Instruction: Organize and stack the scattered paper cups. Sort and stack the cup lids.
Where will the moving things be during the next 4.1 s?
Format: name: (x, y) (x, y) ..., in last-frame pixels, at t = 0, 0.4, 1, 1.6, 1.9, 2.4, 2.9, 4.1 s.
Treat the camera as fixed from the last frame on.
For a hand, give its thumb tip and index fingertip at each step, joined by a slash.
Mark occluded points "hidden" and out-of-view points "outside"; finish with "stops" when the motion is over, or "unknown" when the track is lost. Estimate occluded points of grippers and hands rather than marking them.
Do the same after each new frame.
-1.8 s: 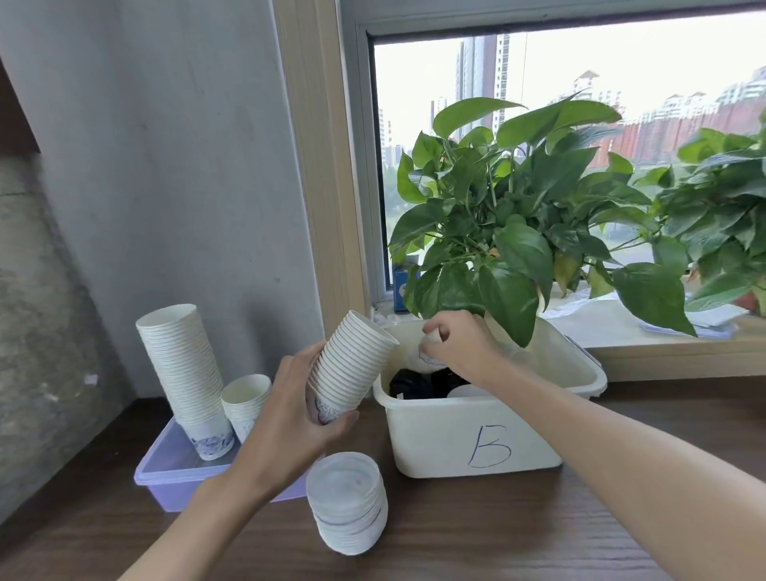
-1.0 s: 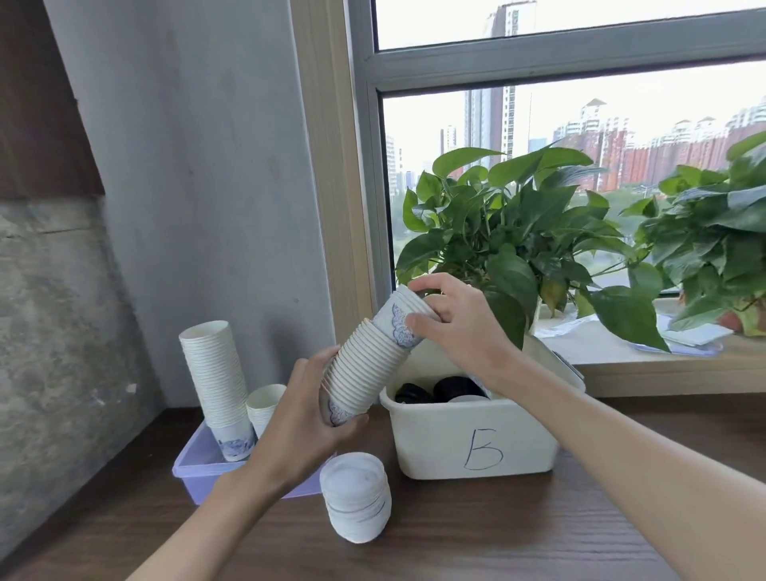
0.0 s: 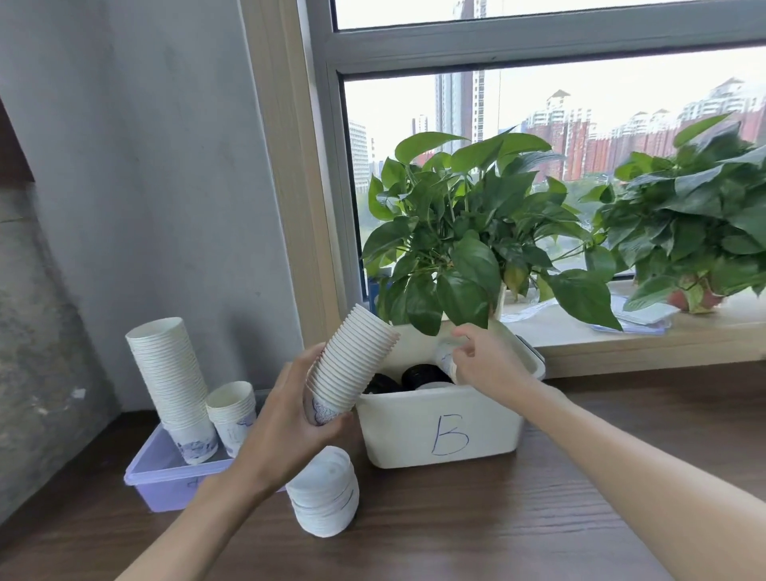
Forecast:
stack of white paper cups: (349, 364) (351, 363) (336, 371) (295, 354) (252, 338) (224, 307) (219, 353) (220, 371)
white paper cup with blue print: (449, 361) (448, 351) (412, 317) hidden hidden hidden hidden hidden
left hand: (345, 418)/(332, 346) (346, 415)/(332, 344) (335, 425)/(319, 352) (299, 423)/(267, 348) (265, 402)/(229, 342) (213, 352)/(198, 308) (177, 366)/(159, 322) (409, 363)/(404, 354)
right hand: (459, 348)/(450, 333) (457, 357)/(460, 371) (442, 313)/(438, 292) (311, 326)/(312, 301) (218, 359)/(261, 257) (193, 317)/(225, 247) (199, 374)/(215, 306) (441, 359)/(440, 366)

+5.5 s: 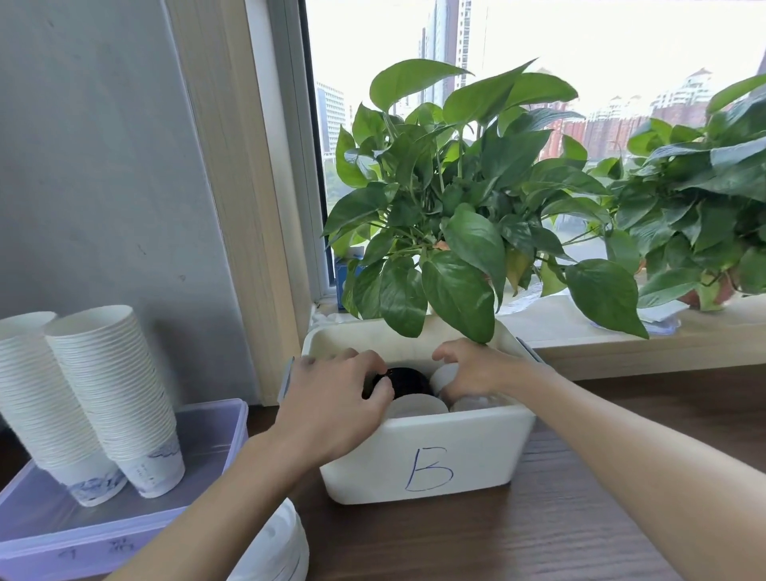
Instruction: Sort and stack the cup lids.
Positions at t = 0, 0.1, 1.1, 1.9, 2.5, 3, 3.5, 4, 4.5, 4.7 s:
stack of white cup lids: (275, 549) (275, 549) (262, 552) (295, 563) (312, 571) (299, 578) outside (319, 570) outside outside
white cup lid: (446, 380) (445, 378) (239, 548) (279, 566) hidden hidden hidden hidden hidden hidden
left hand: (386, 372)/(388, 377) (370, 360)/(378, 369) outside/(208, 549) (266, 564)/(288, 533) outside/(286, 547) outside/(275, 541) outside/(257, 575) outside/(273, 540) outside/(285, 559) outside/(285, 566)
right hand: (438, 401)/(433, 353) (435, 386)/(429, 349) outside/(248, 516) outside/(268, 570) outside/(304, 538) (300, 573)/(292, 560) outside/(288, 537) outside/(318, 548) (310, 573)/(295, 552) (305, 576)/(295, 566)

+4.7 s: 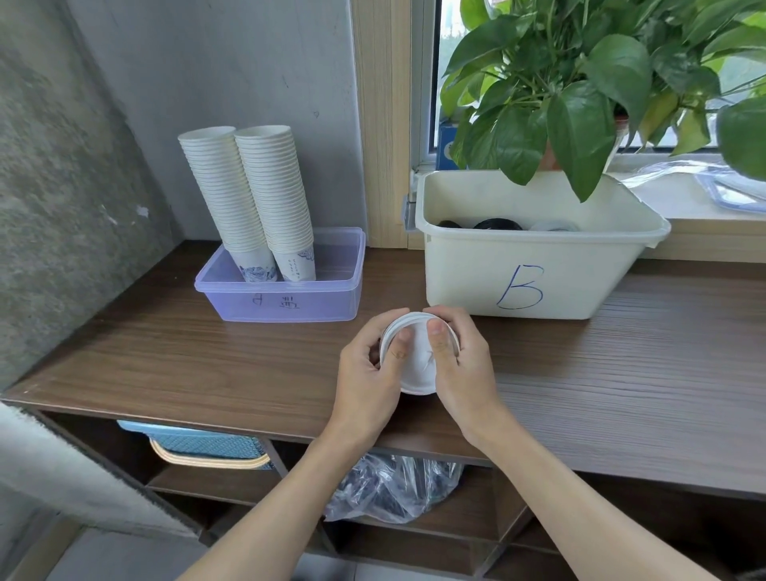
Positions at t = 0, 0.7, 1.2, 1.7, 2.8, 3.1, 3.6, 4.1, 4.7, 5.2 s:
stack of white cup lids: (418, 351) (413, 349) (421, 361) (406, 347) (455, 153) (472, 177) (470, 188) (452, 161) (407, 165) (421, 169)
white cup lid: hidden hidden hidden hidden (517, 234) (517, 234) (511, 234) (515, 225) (499, 218) (483, 212)
left hand: (405, 329)/(412, 316) (419, 334)/(402, 309) (421, 343)/(416, 330) (398, 324)/(406, 322) (459, 130)/(444, 135) (475, 163)/(461, 145) (472, 173)/(453, 152) (453, 146)/(437, 137) (414, 145)/(393, 151) (421, 150)/(406, 151)
right hand: (429, 320)/(421, 316) (420, 328)/(415, 304) (424, 325)/(428, 323) (416, 327)/(415, 314) (538, 167)/(527, 192) (517, 230)/(514, 224) (521, 243)/(516, 242) (543, 220)/(551, 221) (443, 245)/(429, 238) (498, 205)/(495, 208)

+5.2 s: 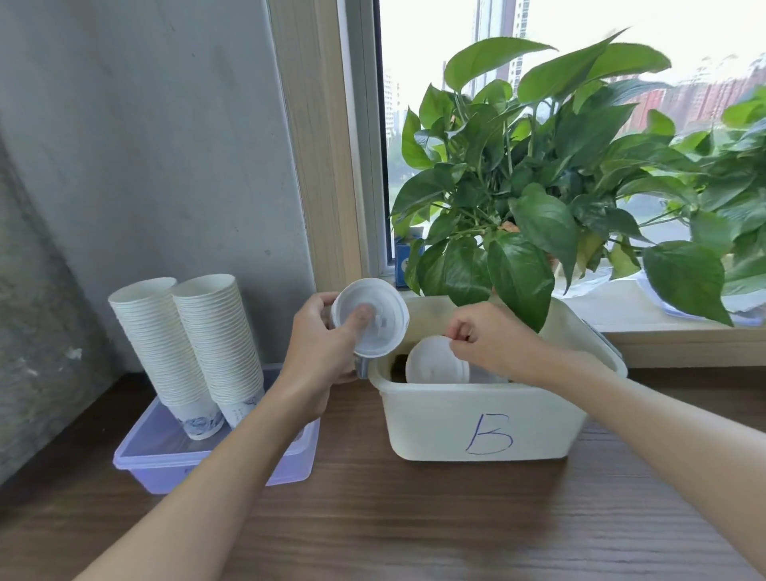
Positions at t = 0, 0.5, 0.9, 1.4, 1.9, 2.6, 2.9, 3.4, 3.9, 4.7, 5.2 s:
stack of white cup lids: (370, 317) (382, 336) (333, 422) (324, 363) (427, 342) (431, 333) (434, 342) (431, 345) (422, 350) (341, 369) (338, 365)
white cup lid: (437, 363) (473, 381) (461, 484) (429, 377) (435, 326) (434, 333) hidden hidden hidden hidden hidden
translucent cup lid: hidden hidden hidden hidden (392, 525) (392, 525) (392, 525) (392, 525) (392, 525) (385, 513) (381, 507)
white plastic bin marked B: (491, 395) (493, 413) (487, 518) (481, 540) stops
left hand: (368, 302)/(353, 298) (383, 316)/(375, 318) (335, 399)/(332, 390) (314, 339)/(324, 320) (442, 311)/(430, 308) (429, 318)/(425, 303) (432, 319)/(433, 305) (424, 310)/(430, 304) (420, 321)/(423, 313) (334, 345)/(338, 326) (329, 340)/(332, 325)
right hand: (453, 343)/(450, 349) (504, 356)/(501, 362) (504, 435)/(498, 436) (490, 335)/(485, 333) (472, 301)/(468, 300) (440, 307)/(440, 305) (456, 295)/(443, 317) (452, 300)/(436, 318) (440, 309)/(425, 325) (415, 532)/(380, 540) (388, 482)/(383, 488)

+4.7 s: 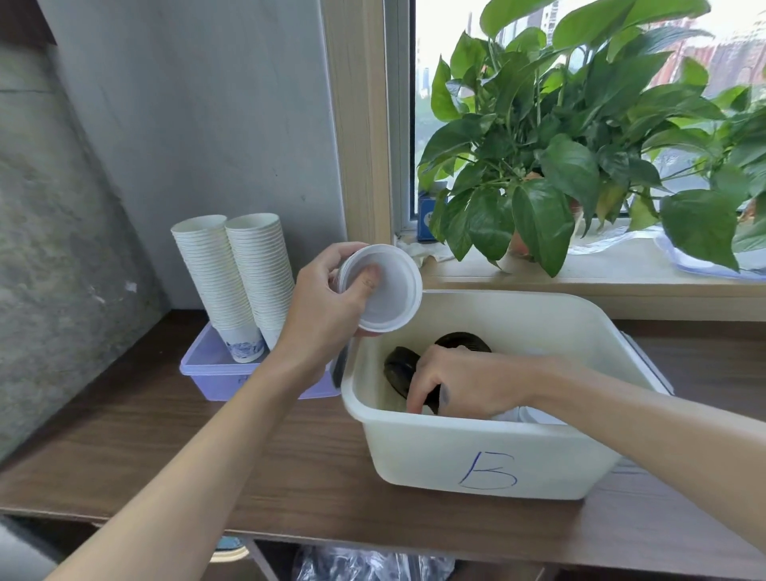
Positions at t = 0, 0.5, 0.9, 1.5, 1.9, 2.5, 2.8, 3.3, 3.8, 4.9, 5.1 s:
stack of white cup lids: (381, 287) (377, 285) (352, 260) (420, 273) (444, 262) (467, 271) (471, 280) (470, 273) (473, 277) (479, 280) (483, 277)
translucent cup lid: (415, 405) (411, 401) (433, 302) (457, 241) (450, 248) (472, 268) hidden hidden hidden hidden hidden
left hand: (375, 267)/(379, 250) (371, 263)/(373, 250) (339, 247)/(341, 240) (410, 215)/(414, 245) (445, 257)/(431, 248) (470, 269)/(458, 248) (472, 274)/(464, 248) (482, 275)/(472, 240) (493, 276)/(466, 247) (491, 278)/(451, 232) (487, 282)/(475, 261)
right hand: (438, 422)/(408, 430) (415, 386)/(411, 390) (444, 296)/(444, 299) (478, 254)/(473, 259) (487, 225)/(473, 217) (493, 238)/(474, 255) (483, 228)/(463, 257) (498, 230)/(477, 251) (502, 224)/(478, 244) (484, 233)/(473, 235) (496, 226)/(482, 229)

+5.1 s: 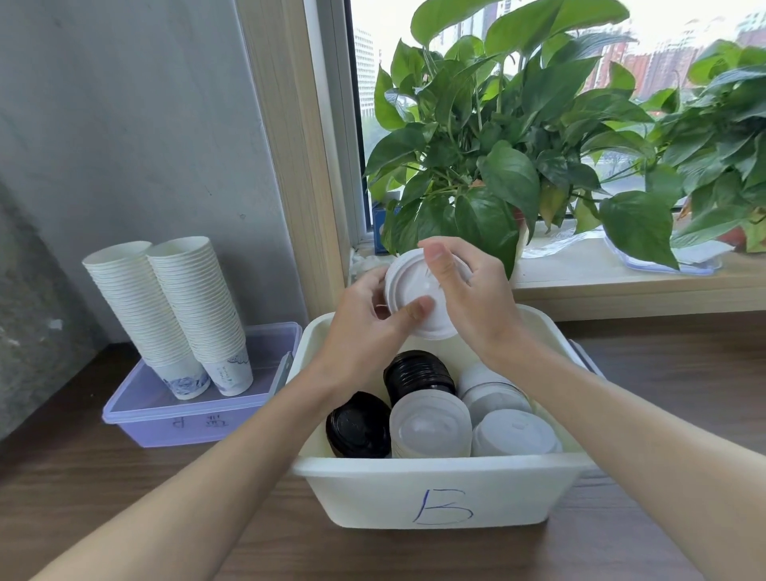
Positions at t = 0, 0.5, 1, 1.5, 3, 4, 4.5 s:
stack of white cup lids: (424, 295) (416, 290) (418, 302) (411, 299) (297, 313) (358, 384) (357, 404)
short stack of black cup lids: (358, 425) (358, 425) (358, 425) (358, 425) (354, 418) (441, 332) (439, 327)
left hand: (428, 300)/(418, 277) (422, 290)/(410, 253) (428, 297)/(417, 270) (421, 282)/(411, 253) (305, 312)/(291, 281) (358, 362)/(328, 361) (360, 351)/(367, 332)
right hand: (429, 242)/(416, 245) (434, 240)/(416, 252) (432, 240)/(410, 260) (422, 249)/(403, 252) (352, 404)/(339, 392) (452, 310)/(449, 308) (450, 303)/(448, 299)

